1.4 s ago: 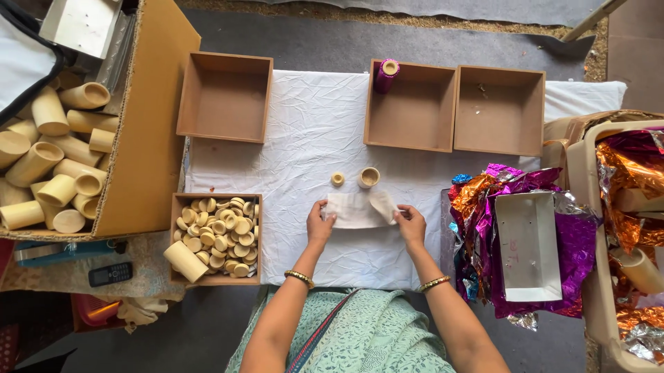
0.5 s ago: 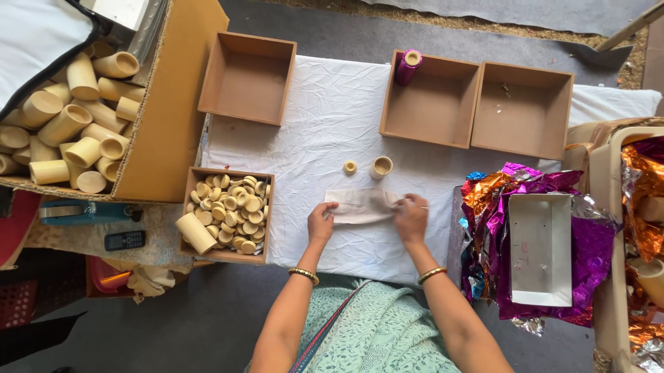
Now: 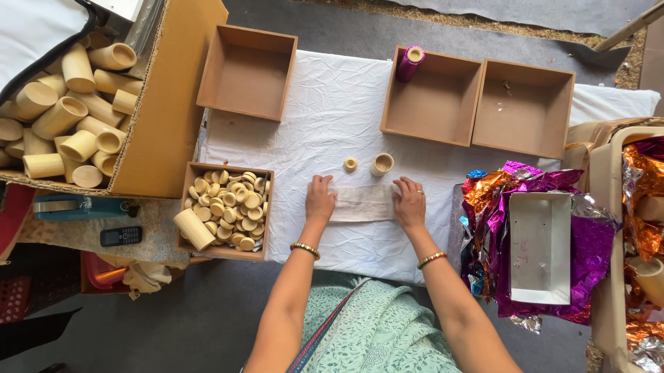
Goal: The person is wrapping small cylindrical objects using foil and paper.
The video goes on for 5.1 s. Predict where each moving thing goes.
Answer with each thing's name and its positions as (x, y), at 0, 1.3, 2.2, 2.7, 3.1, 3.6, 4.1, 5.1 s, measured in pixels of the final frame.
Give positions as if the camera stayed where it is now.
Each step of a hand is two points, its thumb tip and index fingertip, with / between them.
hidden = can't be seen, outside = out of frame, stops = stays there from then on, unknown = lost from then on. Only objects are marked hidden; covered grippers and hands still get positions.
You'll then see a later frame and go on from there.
small off-white cloth: (363, 203) (357, 223) (366, 216) (370, 212) (377, 219) (370, 199) stops
left hand: (334, 193)/(329, 177) (328, 245)/(329, 239) (350, 220)/(349, 190) (357, 224)/(360, 200) (357, 222)/(360, 210) (326, 213)/(336, 211) (333, 206)/(324, 204) (353, 209)/(358, 206)
right hand: (395, 192)/(396, 181) (397, 217)/(396, 214) (392, 208)/(392, 203) (392, 216)/(384, 207) (406, 211)/(396, 205) (415, 210)/(406, 204) (407, 201)/(413, 200) (415, 195)/(413, 192)

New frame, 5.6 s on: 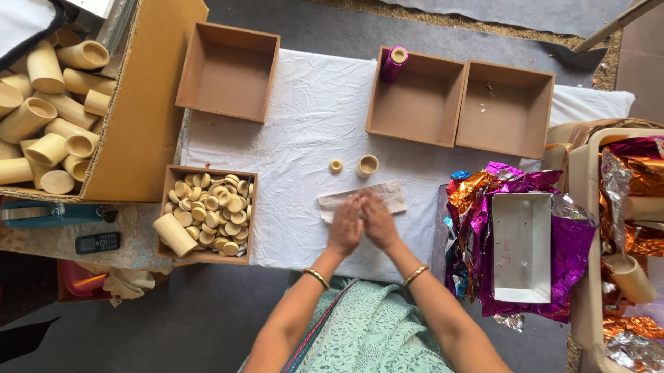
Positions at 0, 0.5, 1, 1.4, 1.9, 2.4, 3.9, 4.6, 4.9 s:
small off-white cloth: (362, 200) (362, 200) (362, 200) (360, 201) (353, 202) (356, 201) (344, 207) (361, 206) (363, 204)
left hand: (361, 220)/(362, 197) (349, 216)/(339, 192) (341, 211)/(327, 187) (368, 230)/(370, 209) (357, 200)/(352, 192) (359, 200)/(356, 200) (335, 207)/(321, 195) (347, 195)/(354, 199) (364, 220)/(369, 201)
right hand: (362, 215)/(359, 194) (371, 209)/(377, 186) (392, 197)/(407, 175) (389, 201)/(402, 191) (368, 213)/(366, 203) (371, 216)/(366, 199) (344, 228)/(352, 199) (366, 208)/(374, 194) (374, 207)/(379, 194)

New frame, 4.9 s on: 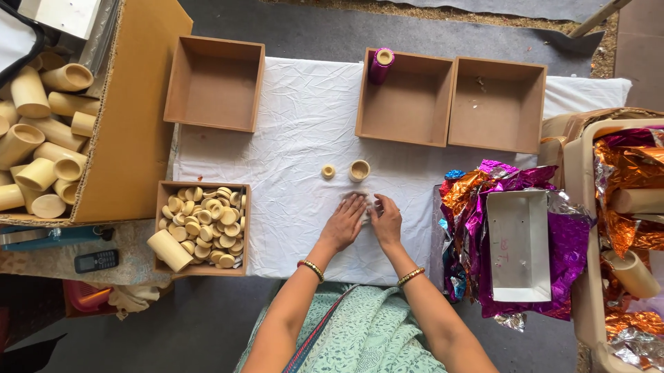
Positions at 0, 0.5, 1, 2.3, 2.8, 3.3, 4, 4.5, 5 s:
small off-white cloth: (359, 206) (358, 202) (358, 202) (315, 188) (365, 197) (340, 195) (327, 201) (325, 208) (362, 206)
small round wooden cap: (328, 171) (328, 171) (328, 171) (328, 171) (330, 170) (330, 176) (328, 185) hidden hidden
left hand: (361, 222)/(365, 203) (364, 215)/(368, 192) (365, 243)/(362, 221) (326, 189)/(316, 188) (340, 188)/(344, 168) (338, 185)/(353, 182) (321, 174)/(338, 163) (321, 186)/(335, 174) (335, 198)/(335, 179)
right hand: (370, 209)/(375, 195) (355, 234)/(365, 205) (361, 221)/(360, 200) (350, 196)/(354, 189) (357, 204)/(363, 201) (349, 203)/(347, 188) (342, 209)/(326, 193) (335, 208)/(321, 195) (368, 215)/(362, 203)

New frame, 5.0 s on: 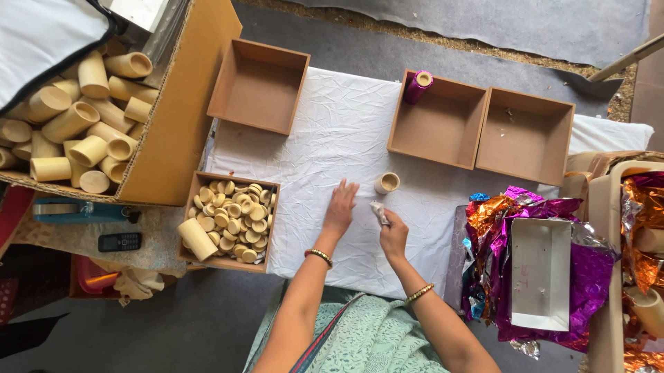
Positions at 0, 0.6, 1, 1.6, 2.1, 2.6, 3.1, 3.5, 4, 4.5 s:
small off-white cloth: (380, 213) (344, 200) (349, 202) (348, 202) (345, 189) (339, 189) (360, 186) (351, 200) (348, 190) (348, 190)
left hand: (353, 203)/(357, 184) (341, 207)/(341, 195) (344, 211)/(345, 194) (343, 204)/(346, 192) (342, 203)/(339, 192) (343, 202)/(338, 193) (346, 208)/(338, 191) (340, 200)/(342, 184) (342, 202)/(340, 183) (346, 202)/(341, 180)
right hand: (384, 223)/(380, 210) (351, 209)/(345, 200) (355, 206)/(351, 199) (361, 213)/(353, 202) (351, 198)/(342, 189) (344, 201)/(340, 188) (366, 204)/(363, 191) (356, 214)/(351, 200) (346, 205)/(338, 192) (352, 205)/(347, 187)

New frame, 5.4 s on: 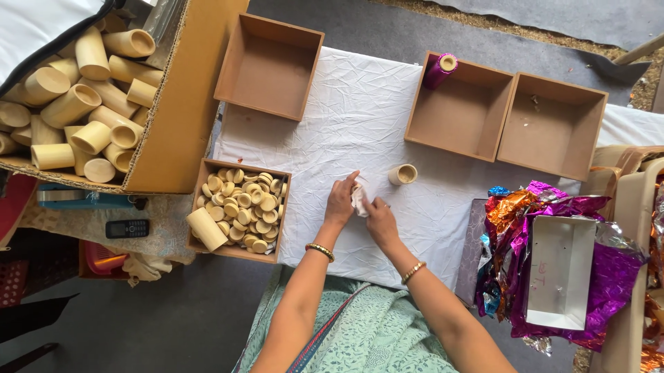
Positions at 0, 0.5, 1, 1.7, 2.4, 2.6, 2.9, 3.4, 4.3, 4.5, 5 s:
small off-white cloth: (360, 199) (357, 189) (360, 190) (354, 191) (359, 199) (372, 188) (354, 185) (354, 192) (353, 184) (367, 189) (353, 184)
right hand: (370, 211)/(364, 198) (360, 206)/(354, 192) (361, 200)/(360, 199) (361, 196)/(360, 191) (366, 212)/(360, 197) (373, 202)/(369, 188) (359, 195)/(353, 185) (359, 201)/(353, 189) (356, 191)/(349, 180) (366, 199)/(364, 191) (358, 193)/(349, 181)

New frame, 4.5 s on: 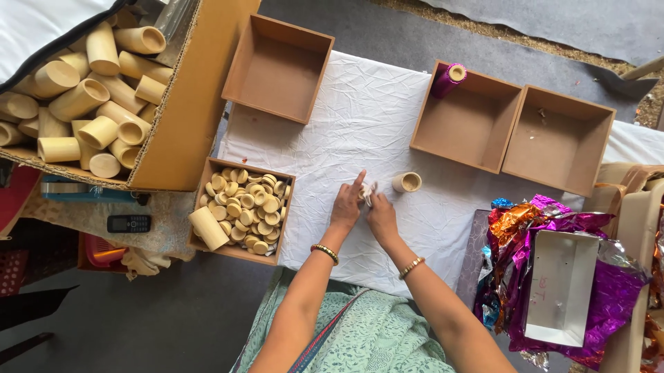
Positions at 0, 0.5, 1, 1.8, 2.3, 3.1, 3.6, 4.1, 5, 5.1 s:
small off-white cloth: (370, 194) (357, 188) (377, 188) (355, 186) (359, 188) (356, 184) (371, 185) (361, 189) (367, 198) (361, 192)
left hand: (359, 198)/(363, 170) (354, 197)/(352, 168) (359, 202)/(354, 170) (356, 191)/(352, 169) (360, 198)/(351, 170) (355, 190)/(350, 167) (360, 201)/(354, 167) (355, 196)/(358, 166) (352, 192)/(359, 192) (352, 183)/(357, 186)
right hand: (370, 204)/(367, 196) (361, 198)/(353, 185) (378, 201)/(373, 189) (358, 197)/(351, 187) (372, 193)/(366, 180) (357, 196)/(351, 184) (378, 197)/(372, 185) (367, 202)/(362, 191) (368, 204)/(367, 194) (363, 204)/(360, 194)

